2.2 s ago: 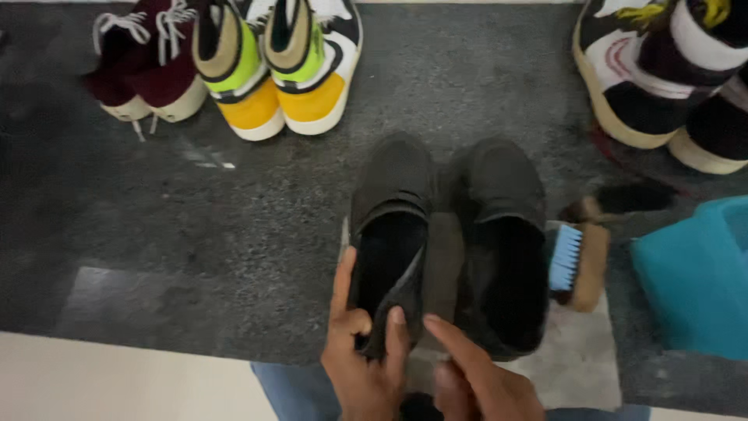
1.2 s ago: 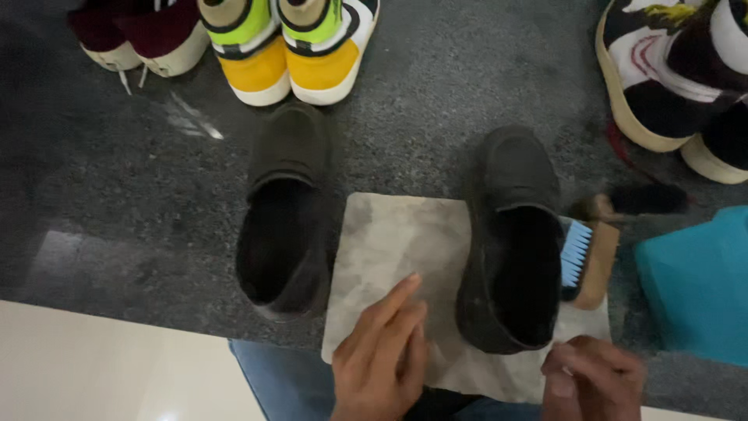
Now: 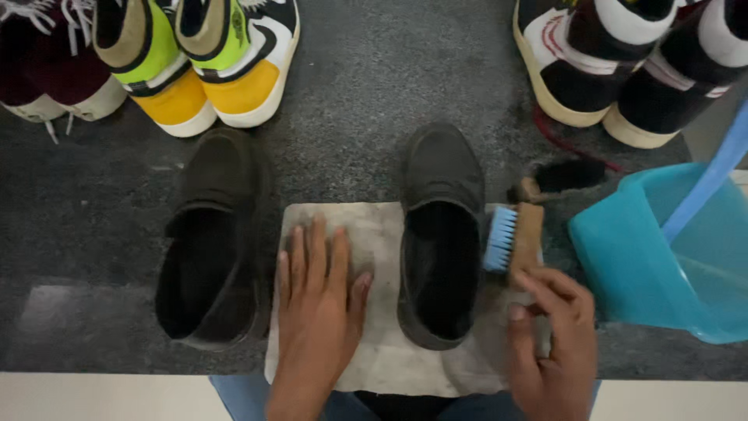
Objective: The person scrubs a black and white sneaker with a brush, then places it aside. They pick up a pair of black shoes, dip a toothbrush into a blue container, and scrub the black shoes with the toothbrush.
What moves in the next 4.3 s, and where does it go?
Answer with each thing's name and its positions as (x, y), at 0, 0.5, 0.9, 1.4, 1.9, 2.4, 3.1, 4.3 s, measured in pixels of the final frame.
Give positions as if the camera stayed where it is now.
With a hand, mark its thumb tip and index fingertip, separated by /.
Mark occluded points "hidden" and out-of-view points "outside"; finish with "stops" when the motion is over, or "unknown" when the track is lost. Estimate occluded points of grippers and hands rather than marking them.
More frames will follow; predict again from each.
black loafer: (442, 236) (438, 238) (412, 232) (414, 234) (402, 243) (412, 252) stops
wooden brush with blue bristles: (517, 241) (516, 239) (493, 219) (489, 191) stops
mint green toothbrush: hidden (744, 290) (744, 290) (744, 290) (744, 290) (744, 290) (641, 257) (636, 269)
left hand: (369, 280)/(340, 227) (453, 323)/(413, 318) (437, 318)/(401, 331) (434, 315)/(406, 317) (401, 321)/(380, 322) (635, 330)/(640, 304) (666, 246)/(660, 209) (669, 247)/(663, 212)
right hand: (518, 308)/(518, 271) (503, 296)/(513, 246) (492, 270)/(497, 223) (494, 247)/(502, 198) (485, 306)/(481, 257) (731, 383)/(694, 346) (690, 285)/(677, 281) (694, 304)/(705, 337)

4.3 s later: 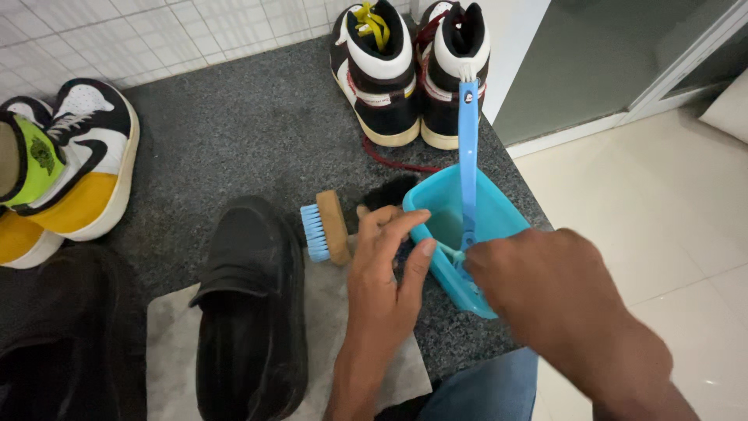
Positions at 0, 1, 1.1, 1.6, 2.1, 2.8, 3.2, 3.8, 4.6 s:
mint green toothbrush: (458, 256) (457, 251) (457, 254) (484, 236) (482, 234) (339, 321) (313, 310) (321, 317) (323, 318)
left hand: (426, 246)/(428, 213) (416, 241)/(429, 214) (416, 241)/(429, 214) (418, 244)/(429, 212) (419, 266)/(418, 220) (231, 308)/(245, 280) (206, 312)/(224, 299) (228, 305)/(245, 296) (228, 305)/(245, 299)
right hand: (505, 272)/(513, 301) (488, 257)/(514, 294) (489, 262)/(510, 292) (520, 273)/(512, 255) (528, 298)/(517, 261) (365, 372)/(360, 322) (325, 374)/(327, 314) (325, 387)/(330, 325) (325, 393)/(331, 331)

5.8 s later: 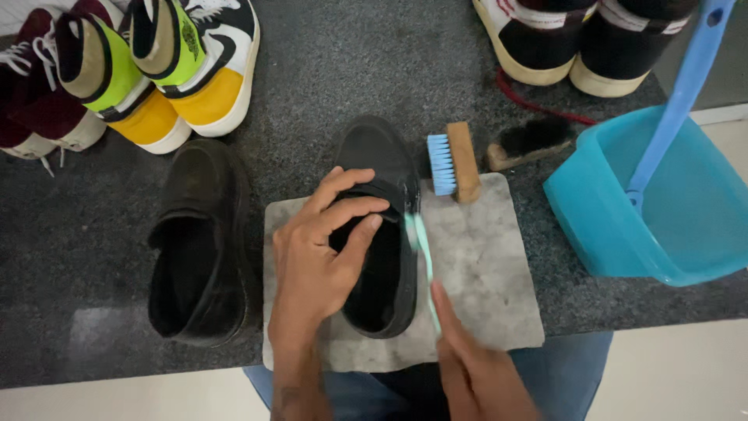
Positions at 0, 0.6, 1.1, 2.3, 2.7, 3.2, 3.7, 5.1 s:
black loafer: (378, 227) (375, 227) (373, 231) (374, 261) (376, 258) (372, 267) (370, 266) (372, 261)
mint green toothbrush: (429, 269) (429, 275) (431, 240) (418, 224) (424, 223) (410, 197) (406, 193) (435, 251)
left hand: (373, 214)/(387, 209) (374, 214)/(387, 209) (360, 210)/(373, 171) (370, 243)/(373, 225) stops
right hand: (429, 354)/(437, 284) (434, 362)/(438, 296) (435, 314)/(438, 253) (431, 294)/(427, 231) (440, 299)/(431, 232) (422, 267)/(413, 199) (428, 254)/(408, 194) (451, 335)/(444, 261)

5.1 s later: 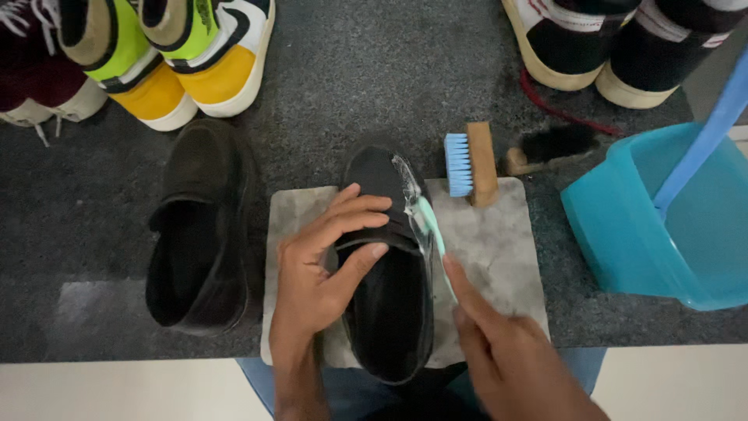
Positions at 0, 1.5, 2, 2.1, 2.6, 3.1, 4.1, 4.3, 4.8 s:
mint green toothbrush: (442, 251) (446, 280) (441, 256) (443, 235) (438, 238) (444, 260) (446, 232) (446, 250) (443, 241)
left hand: (381, 244)/(386, 222) (371, 225)/(386, 223) (377, 233)/(388, 217) stops
right hand: (453, 339)/(449, 263) (449, 351)/(450, 279) (439, 331)/(446, 263) (439, 310)/(446, 243) (441, 318)/(445, 248) (444, 328)/(448, 260) (443, 306)/(450, 241) (448, 314)/(446, 246) (442, 321)/(448, 252)

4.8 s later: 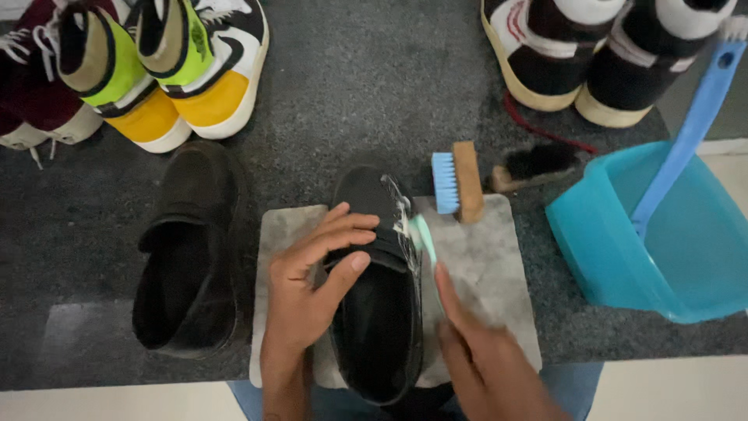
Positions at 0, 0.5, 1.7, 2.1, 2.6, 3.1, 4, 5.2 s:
black loafer: (374, 281) (375, 282) (375, 287) (371, 285) (368, 287) (369, 288) (393, 325) (388, 320)
mint green toothbrush: (434, 260) (426, 241) (450, 303) (423, 296) (431, 345) (423, 341) (460, 282) (436, 255)
left hand: (363, 256)/(374, 239) (365, 256)/(373, 242) (342, 246)/(360, 223) (344, 252)/(360, 235) (342, 255)/(359, 238) (346, 257)/(361, 238) (376, 324)/(393, 299) (346, 288)/(388, 288)
right hand: (435, 340)/(440, 270) (429, 320)/(432, 253) (461, 386)/(459, 314) (422, 376)/(425, 307) outside/(424, 370) outside/(430, 352) (465, 349)/(466, 275) (453, 328)/(443, 260)

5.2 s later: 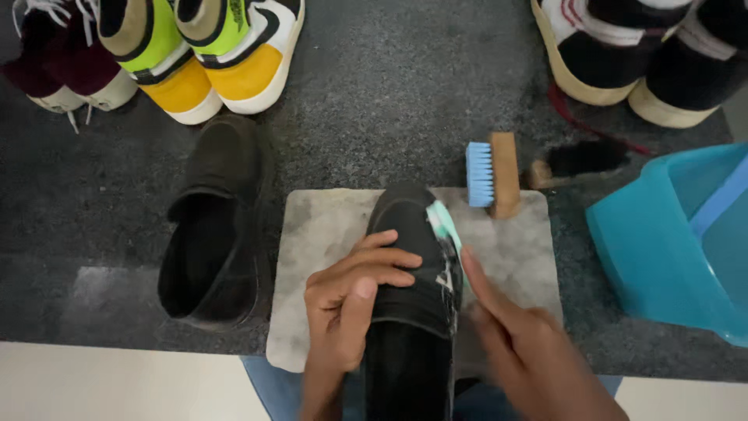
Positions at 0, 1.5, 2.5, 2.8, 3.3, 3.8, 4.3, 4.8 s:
mint green toothbrush: (459, 248) (471, 284) (474, 308) (461, 253) (454, 259) (468, 325) (470, 302) (484, 293)
right hand: (471, 324)/(465, 253) (475, 356)/(477, 286) (487, 385)/(482, 317) (466, 323)/(463, 258) (460, 336)/(461, 265) outside/(477, 352) (484, 410)/(482, 321) (503, 385)/(495, 306)

